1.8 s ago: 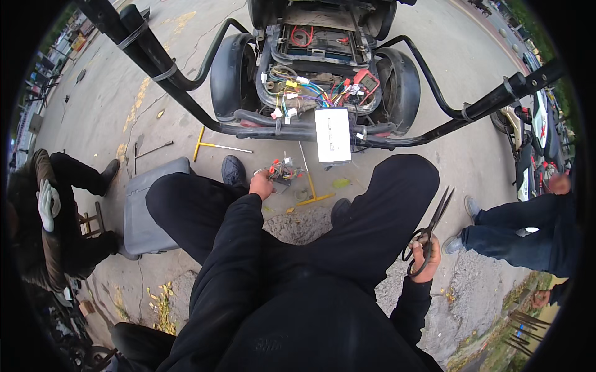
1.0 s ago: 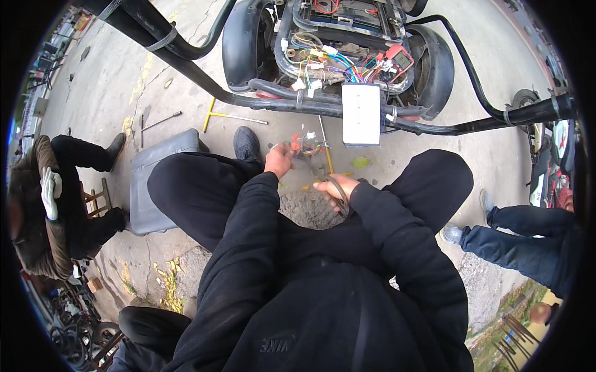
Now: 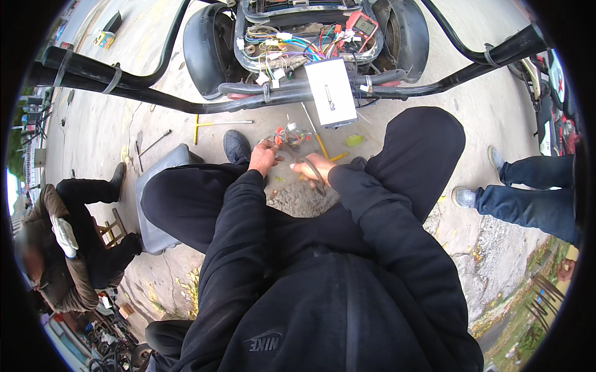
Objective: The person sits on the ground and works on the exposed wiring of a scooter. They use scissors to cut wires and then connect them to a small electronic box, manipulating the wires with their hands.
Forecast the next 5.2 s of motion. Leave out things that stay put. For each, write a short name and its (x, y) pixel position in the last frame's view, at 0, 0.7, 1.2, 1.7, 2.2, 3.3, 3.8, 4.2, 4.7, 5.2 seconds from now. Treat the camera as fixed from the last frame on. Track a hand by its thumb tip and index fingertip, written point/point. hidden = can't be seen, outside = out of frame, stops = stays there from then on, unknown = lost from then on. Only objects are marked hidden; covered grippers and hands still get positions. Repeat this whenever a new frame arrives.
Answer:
large black-handled scissors: (308, 166) (305, 163) (306, 163) (307, 161) (304, 163) (299, 154) (343, 129) (370, 79) outside outside
short wires with white connector: hidden hidden hidden hidden hidden (237, 135) (310, 154) (351, 98) outside (338, 8)
small silver box with wire bundle: (287, 142) (288, 143) (290, 144) (293, 145) (295, 147) (294, 128) stops
left hand: (278, 146)/(278, 147) (277, 147)/(279, 149) (279, 152)/(281, 150) (278, 151)/(280, 149) (282, 153)/(284, 152) (245, 141)/(244, 136) (315, 172)/(341, 134) (344, 106)/(350, 100) (344, 11)/outside (334, 12)/(343, 14)
right hand: (290, 166)/(300, 175) (289, 164)/(298, 173) (289, 164)/(298, 174) (292, 163)/(303, 171) (295, 170)/(308, 175) (288, 176)/(285, 164) (325, 158)/(328, 132) (346, 102)/(351, 70) outside outside

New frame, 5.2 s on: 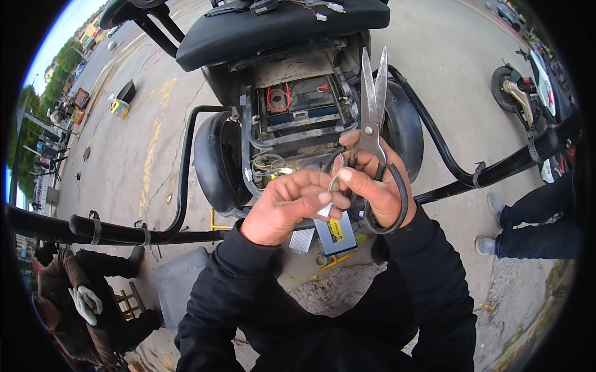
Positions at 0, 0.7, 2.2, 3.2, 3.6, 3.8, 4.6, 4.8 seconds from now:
large black-handled scissors: (371, 139) (343, 152) (363, 165) (317, 190) (322, 185) (312, 189) (306, 198) (307, 200)
short wires with white connector: (332, 189) (317, 173) (287, 212) (290, 187) (287, 190) (289, 192) (281, 202) (278, 204)
left hand: (328, 196)/(337, 190) (318, 191)/(315, 188) (303, 207)/(304, 204) (284, 196)/(295, 182) (270, 202)/(297, 173) (294, 199)/(293, 183) (285, 197)/(283, 190) (284, 198)/(281, 189)
right hand: (346, 173)/(341, 140) (321, 184)/(324, 155) (337, 197)/(341, 169) (315, 212)/(320, 190) (319, 208)/(324, 187) (317, 211)/(321, 186) (318, 217)/(317, 189) (317, 217)/(317, 190)

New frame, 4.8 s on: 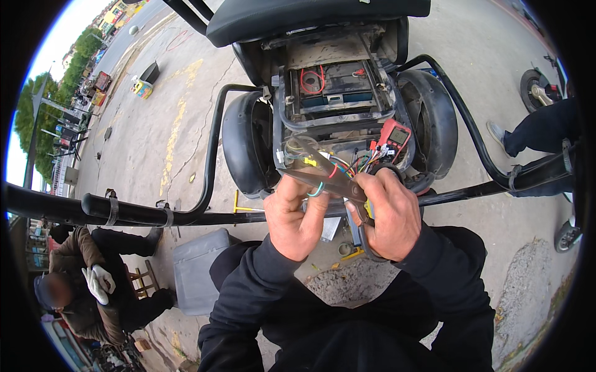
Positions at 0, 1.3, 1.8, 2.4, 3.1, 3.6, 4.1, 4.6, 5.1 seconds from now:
large black-handled scissors: (346, 187) (346, 181) (348, 184) (348, 185) (429, 140) (358, 187) (349, 178) stops
short wires with white connector: (319, 189) (304, 165) (307, 166) (311, 167) (310, 168) (305, 159) (320, 163) stops
left hand: (325, 183)/(323, 173) (320, 173)/(316, 160) (320, 177)/(321, 167) (318, 180)/(328, 186) (324, 173)/(330, 178) (311, 166)/(314, 156) (314, 168)/(325, 168) (322, 173)/(327, 164) (321, 175)/(324, 164)
right hand: (355, 205)/(359, 177) (356, 199)/(358, 171) (352, 200)/(356, 174) (354, 202)/(356, 176) (404, 134)/(397, 138) (350, 208)/(356, 182) (353, 197)/(359, 171) (356, 198)/(360, 169) (358, 198)/(360, 172)

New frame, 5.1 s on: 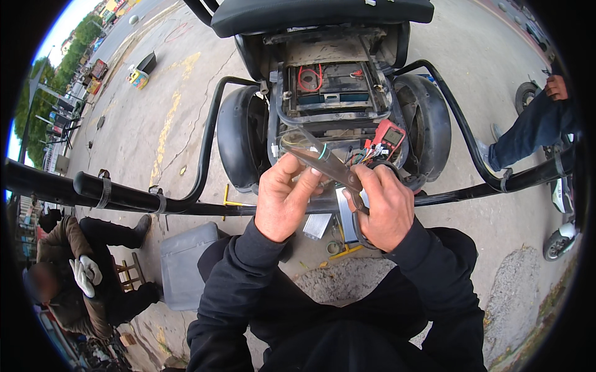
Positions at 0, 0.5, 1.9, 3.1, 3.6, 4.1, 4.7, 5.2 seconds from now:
large black-handled scissors: (345, 175) (344, 176) (342, 184) (357, 180) (343, 174) (341, 175) (338, 178) (338, 185)
short wires with white connector: (321, 155) (322, 157) (308, 163) (299, 154) (314, 164) (322, 160) (322, 164) (321, 166)
left hand: (318, 168)/(321, 157) (319, 171)/(322, 161) (312, 165)/(317, 175) (305, 158)/(301, 153) (314, 171)/(316, 163) (311, 168)/(313, 158) (308, 172)/(311, 162) (313, 176)/(313, 175)
right hand: (352, 193)/(357, 167) (351, 194)/(356, 168) (339, 209)/(341, 185) (352, 196)/(357, 170) (347, 198)/(354, 165) (348, 196)/(354, 165) (347, 196)/(350, 168) (344, 202)/(349, 178)

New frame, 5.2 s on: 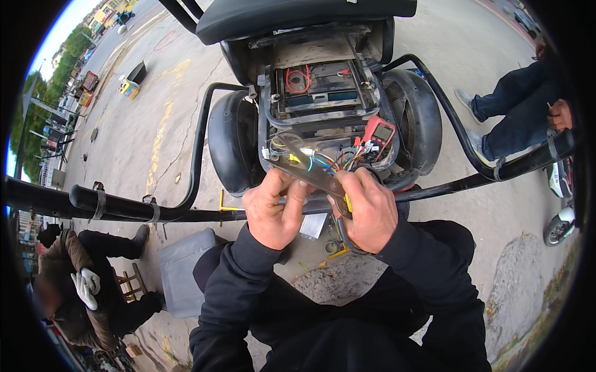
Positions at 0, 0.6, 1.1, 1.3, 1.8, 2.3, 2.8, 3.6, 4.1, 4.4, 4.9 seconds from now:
large black-handled scissors: (329, 184) (326, 201) (337, 206) (350, 231) (360, 270) (337, 259) stops
short wires with white connector: (309, 166) (312, 190) (317, 201) (325, 227) (295, 266) (296, 277) (318, 279) (316, 183) (311, 179) (309, 192) (303, 192)
left hand: (302, 177)/(301, 176) (304, 196)/(308, 200) (309, 202)/(321, 208) (325, 221)/(337, 223) (287, 263)/(299, 254) (293, 277)/(296, 270) (317, 282)/(323, 276) (317, 190)/(316, 178) (306, 190)/(310, 180) (303, 197)/(302, 190) (291, 193)/(296, 189)
right hand: (335, 201)/(338, 176) (341, 218)/(339, 194) (339, 225)/(339, 202) (339, 254)/(343, 232) (361, 284)/(370, 274) (335, 262)/(338, 245) (332, 294)/(324, 283) (334, 187)/(329, 181) (321, 184)/(322, 179) (324, 197)/(319, 187) (308, 192)/(317, 186)

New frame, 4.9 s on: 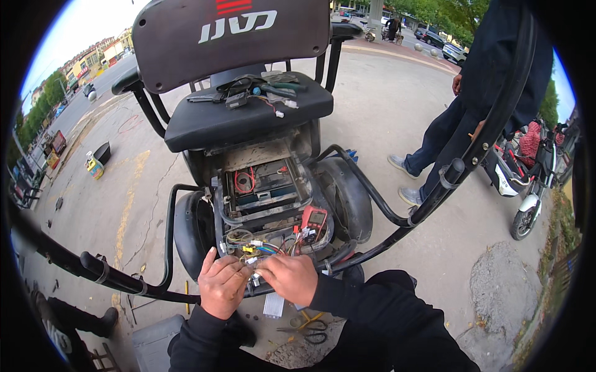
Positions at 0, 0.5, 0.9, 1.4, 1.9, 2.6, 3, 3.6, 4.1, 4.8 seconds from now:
short wires with white connector: (255, 272) (255, 263) (259, 261) (266, 255) (267, 256) (266, 259) (264, 262) (268, 285) (275, 300) (266, 287)
left hand: (247, 273)/(250, 269) (246, 260)/(251, 258) (254, 258)/(258, 253) (266, 263)/(246, 237) (259, 263)/(262, 254) (253, 269)/(256, 265) (250, 270)/(253, 270) (266, 276)/(271, 284) (273, 306)/(274, 301) (262, 280)/(271, 289)
right hand: (259, 271)/(265, 266) (271, 253)/(265, 260) (260, 267)/(256, 264) (268, 257)/(265, 256) (269, 260)/(268, 260) (275, 256)/(270, 232) (273, 265)/(268, 257) (281, 288)/(273, 280) (287, 302)/(281, 293) (289, 292)/(282, 284)

